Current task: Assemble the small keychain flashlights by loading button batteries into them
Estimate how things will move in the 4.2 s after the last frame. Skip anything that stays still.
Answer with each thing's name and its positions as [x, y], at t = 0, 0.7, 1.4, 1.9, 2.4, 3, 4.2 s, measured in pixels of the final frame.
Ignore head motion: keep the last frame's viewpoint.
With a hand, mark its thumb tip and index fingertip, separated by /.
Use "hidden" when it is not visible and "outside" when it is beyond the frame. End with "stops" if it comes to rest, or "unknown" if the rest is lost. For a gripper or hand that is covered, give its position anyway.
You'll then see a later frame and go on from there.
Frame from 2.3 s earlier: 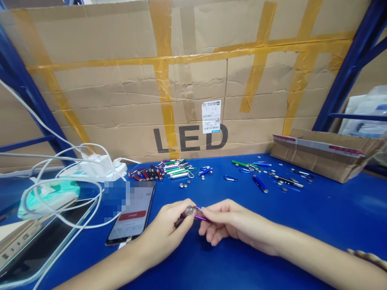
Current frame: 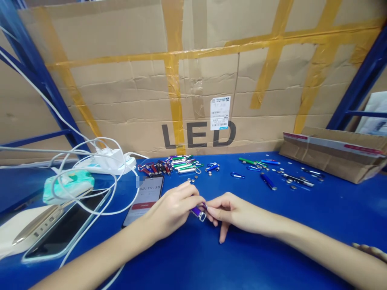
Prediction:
purple keychain flashlight: [198, 213] [192, 154] [193, 151] [198, 155] [200, 150] [186, 143] [159, 165]
left hand: [193, 197]/[205, 205] [188, 143]/[198, 148] [198, 151]/[202, 150] [201, 157]/[201, 164] [204, 152]/[204, 160] [184, 144]/[186, 151] [169, 156]/[168, 153]
right hand: [203, 210]/[214, 225] [196, 153]/[202, 162] [206, 146]/[200, 146] [208, 147]/[199, 147] [210, 144]/[201, 143] [210, 145]/[202, 144] [242, 132]/[235, 131]

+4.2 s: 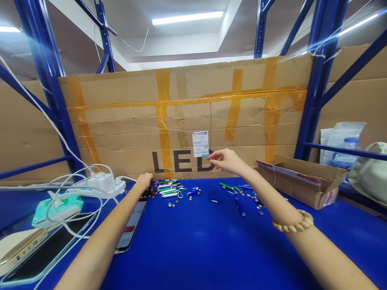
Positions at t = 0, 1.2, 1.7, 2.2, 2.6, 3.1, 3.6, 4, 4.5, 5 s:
green flashlight body: [227, 187] [182, 171] [197, 202] [210, 225] [211, 227] [210, 227] [201, 220] [204, 224] [209, 235] [214, 239]
left hand: [156, 181]/[156, 177] [186, 175]/[193, 177] [199, 195]/[203, 205] [210, 222]/[212, 230] [210, 221]/[214, 227] [211, 219]/[215, 228] [203, 215]/[205, 216] [206, 219]/[208, 219] [211, 227]/[213, 228] [214, 233]/[215, 232]
right hand: [211, 162]/[207, 161] [186, 181]/[181, 177] [238, 186]/[233, 185] [243, 196]/[243, 194] [249, 198]/[248, 193] [223, 188]/[220, 187] [195, 202]/[194, 202] [208, 213]/[209, 212] [206, 210]/[202, 206] [205, 208]/[204, 209]

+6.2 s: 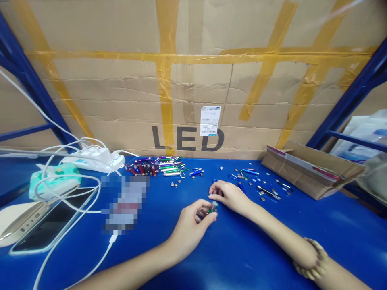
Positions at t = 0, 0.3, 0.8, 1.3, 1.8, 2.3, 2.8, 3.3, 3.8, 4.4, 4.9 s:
green flashlight body: [210, 210] [210, 209] [206, 206] [201, 202] [201, 206] [203, 211] [210, 216] [202, 202] [193, 191] [190, 190] [204, 202]
silver button battery: [180, 181] [180, 181] [180, 181] [180, 181] [180, 181] [180, 181] [179, 181] [189, 187] [194, 185] [193, 186] hidden
left hand: [216, 213]/[215, 212] [216, 213]/[215, 211] [212, 209]/[213, 206] [208, 204]/[208, 203] [208, 207]/[210, 205] [211, 210]/[213, 210] [216, 218]/[218, 216] [206, 203]/[208, 203] [196, 193]/[200, 194] [194, 191]/[198, 194] [205, 203]/[209, 205]
right hand: [209, 195]/[210, 195] [209, 195]/[210, 195] [207, 193]/[210, 195] [206, 191]/[205, 197] [208, 204]/[205, 201] [207, 192]/[202, 189] [182, 188]/[176, 180] [188, 185]/[189, 187] [195, 185]/[194, 186] [194, 189]/[194, 189] [186, 191]/[181, 181]

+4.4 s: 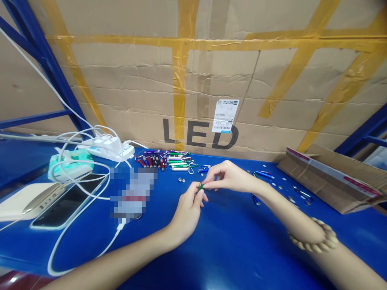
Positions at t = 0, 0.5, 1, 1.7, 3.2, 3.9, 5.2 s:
green flashlight body: [200, 188] [213, 202] [215, 204] [208, 196] [210, 200] [212, 205] [210, 200]
silver button battery: [184, 180] [184, 180] [189, 186] [194, 190] hidden hidden hidden
silver button battery: [180, 180] [180, 180] [180, 180] [180, 180] [178, 180] hidden [224, 193]
left hand: [203, 189]/[207, 192] [215, 203]/[219, 206] [217, 205]/[222, 209] [211, 197]/[215, 200] [214, 200]/[217, 204] [217, 205]/[221, 208] [215, 199]/[219, 203]
right hand: [205, 188]/[204, 187] [194, 188]/[189, 177] [191, 190]/[188, 186] [199, 189]/[195, 189] [187, 194]/[178, 180] [180, 192]/[172, 181] [223, 195]/[221, 190]

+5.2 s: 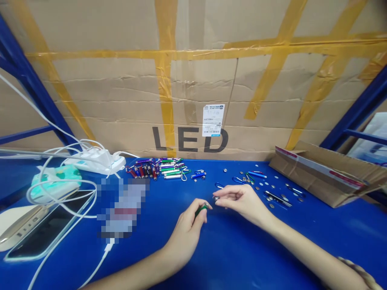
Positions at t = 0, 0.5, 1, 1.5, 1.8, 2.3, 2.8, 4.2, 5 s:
green flashlight body: [201, 209] [205, 212] [211, 219] [210, 219] [209, 215] [213, 223] [210, 218] [207, 218] [202, 217]
silver button battery: [216, 199] [212, 207] [217, 217] hidden hidden hidden hidden hidden hidden
left hand: [206, 207]/[212, 211] [209, 211]/[217, 210] [209, 220]/[218, 219] [214, 217]/[221, 221] [210, 216]/[219, 213] [211, 224]/[222, 221] [212, 219]/[221, 213] [212, 217]/[213, 219] [212, 213]/[215, 211]
right hand: [214, 202]/[212, 196] [214, 208]/[210, 209] [215, 218]/[212, 206] [215, 207]/[209, 202] [215, 214]/[214, 209] [213, 221]/[225, 229] [215, 211]/[223, 224] [221, 195]/[223, 223] [248, 179]/[249, 179]

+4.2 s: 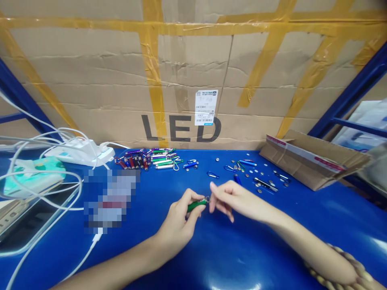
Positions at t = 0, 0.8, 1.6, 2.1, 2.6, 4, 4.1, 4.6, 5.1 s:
green flashlight body: [197, 205] [192, 205] [191, 204] [183, 189] [185, 202] [182, 203] [182, 202] [174, 197] [179, 203]
green cap with carabiner: [240, 166] [240, 166] [248, 172] [231, 165] [209, 210] [193, 207] [192, 207] [196, 223] [213, 235]
left hand: [201, 204]/[202, 206] [202, 200]/[204, 198] [203, 198]/[202, 196] [189, 185]/[191, 202] [204, 203]/[193, 205] [197, 197]/[189, 206] [198, 198]/[190, 205] [203, 199]/[185, 202] [208, 210]/[182, 208]
right hand: [210, 182]/[212, 209] [239, 167]/[239, 167] [242, 172]/[245, 175] [226, 163]/[227, 168] [204, 192]/[200, 192] [200, 188]/[196, 201] [203, 186]/[198, 196] [197, 204]/[205, 218] [204, 224]/[211, 231]

